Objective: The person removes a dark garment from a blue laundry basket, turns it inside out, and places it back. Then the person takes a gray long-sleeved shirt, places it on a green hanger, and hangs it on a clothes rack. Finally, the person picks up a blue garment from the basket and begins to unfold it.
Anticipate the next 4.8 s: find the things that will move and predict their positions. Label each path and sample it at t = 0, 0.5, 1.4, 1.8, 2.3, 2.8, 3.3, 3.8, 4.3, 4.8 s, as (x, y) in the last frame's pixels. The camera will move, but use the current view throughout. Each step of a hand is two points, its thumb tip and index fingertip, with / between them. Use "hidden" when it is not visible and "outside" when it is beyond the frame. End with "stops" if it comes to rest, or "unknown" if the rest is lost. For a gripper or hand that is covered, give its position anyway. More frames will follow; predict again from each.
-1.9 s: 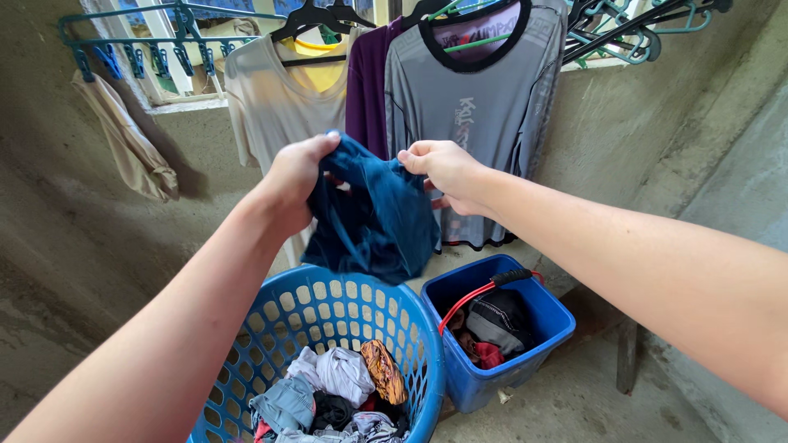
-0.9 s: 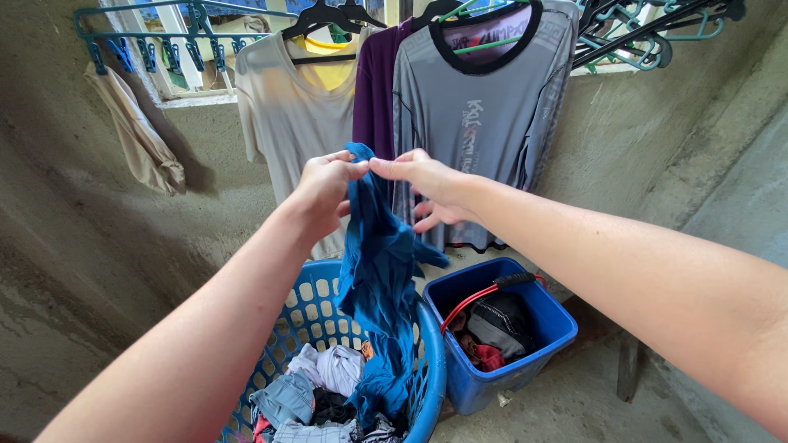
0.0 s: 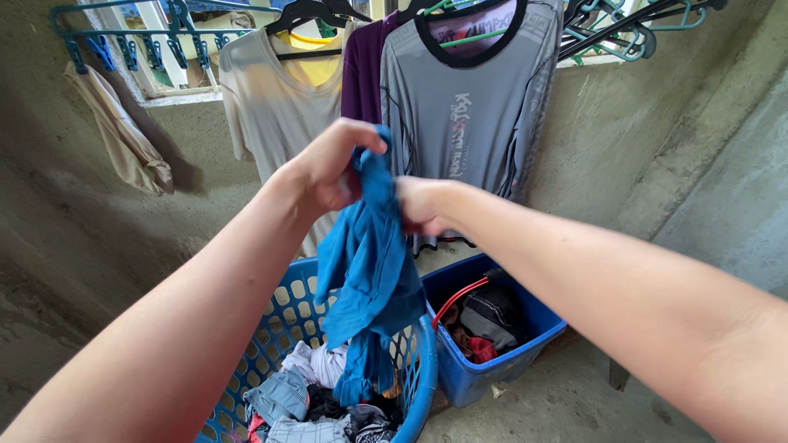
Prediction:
blue shirt: (369, 265) (360, 276) (385, 238) (363, 243) (372, 258) (412, 252) (416, 241) (438, 259) (433, 272) (496, 260)
left hand: (383, 140)/(380, 143) (355, 175)/(350, 219) (349, 238)/(365, 236) (349, 162)/(375, 184) (324, 176)/(340, 185) (391, 141)/(387, 152) (410, 186)/(427, 193) (389, 206)/(405, 215) (436, 253)/(422, 230) (434, 198)/(438, 227)
right hand: (374, 228)/(369, 225) (381, 180)/(377, 188) (395, 139)/(398, 143) (384, 206)/(395, 205) (438, 225)/(435, 211) (391, 208)/(392, 222) (452, 156)/(433, 184) (497, 181)/(503, 193) (468, 218)/(465, 211) (529, 163)/(533, 160)

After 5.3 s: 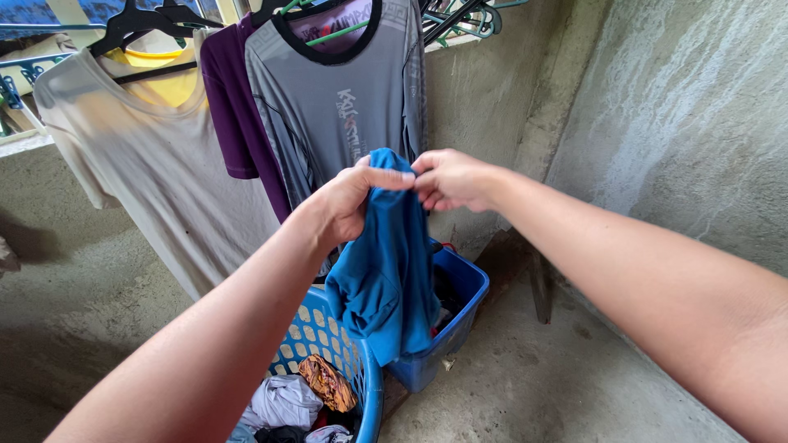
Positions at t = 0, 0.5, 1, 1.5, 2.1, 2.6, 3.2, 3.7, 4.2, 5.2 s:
blue shirt: (385, 265) (405, 245) (399, 235) (407, 240) (414, 210) (434, 237) (430, 226) (406, 241) (433, 230) (438, 138)
left hand: (403, 181)/(395, 166) (373, 157)/(388, 177) (394, 113)/(416, 133) (376, 127)/(396, 135) (401, 268)/(371, 258) (427, 120)/(437, 131) (392, 96)/(397, 111) (369, 110)/(377, 125) (446, 182)/(409, 117) (455, 212)/(379, 151)
right hand: (412, 190)/(408, 183) (429, 157)/(435, 158) (434, 151)/(426, 165) (427, 146)/(429, 156) (444, 56)/(443, 72) (442, 145)/(445, 165) (429, 158)/(413, 190) (438, 160)/(452, 84) (433, 84)/(428, 87) outside

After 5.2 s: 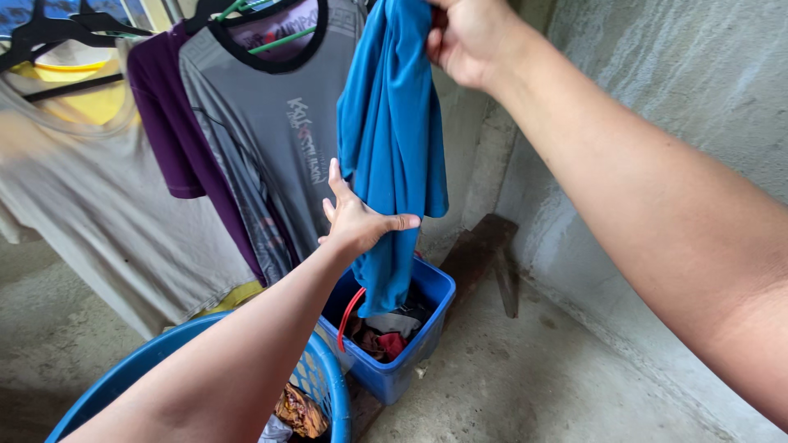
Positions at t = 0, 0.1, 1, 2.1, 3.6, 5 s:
blue shirt: (392, 148) (392, 150) (388, 185) (370, 172) (356, 150) (369, 214)
left hand: (416, 222)/(332, 163) (408, 207)/(343, 169) (340, 148)/(361, 160) (339, 180)/(362, 179) (319, 150)/(342, 157) (343, 204)/(355, 213)
right hand: outside/(415, 5) outside (443, 151)/(396, 166) (354, 133)/(359, 136) (342, 105)/(344, 107) (366, 164)/(364, 172)

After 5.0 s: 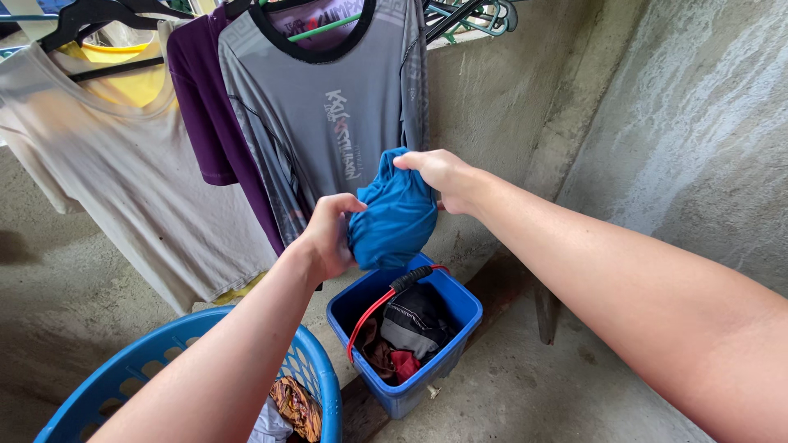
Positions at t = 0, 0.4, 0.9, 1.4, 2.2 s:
blue shirt: (394, 215) (403, 243) (415, 246) (414, 228) (400, 303)
left hand: (366, 202)/(380, 211) (371, 196)/(377, 196) (411, 167)/(397, 147) (391, 199)/(392, 198) (398, 208)/(386, 218)
right hand: (397, 161)/(394, 168) (432, 214)/(428, 208) (409, 212)/(406, 212) (415, 131)/(409, 145) (419, 230)/(420, 221)

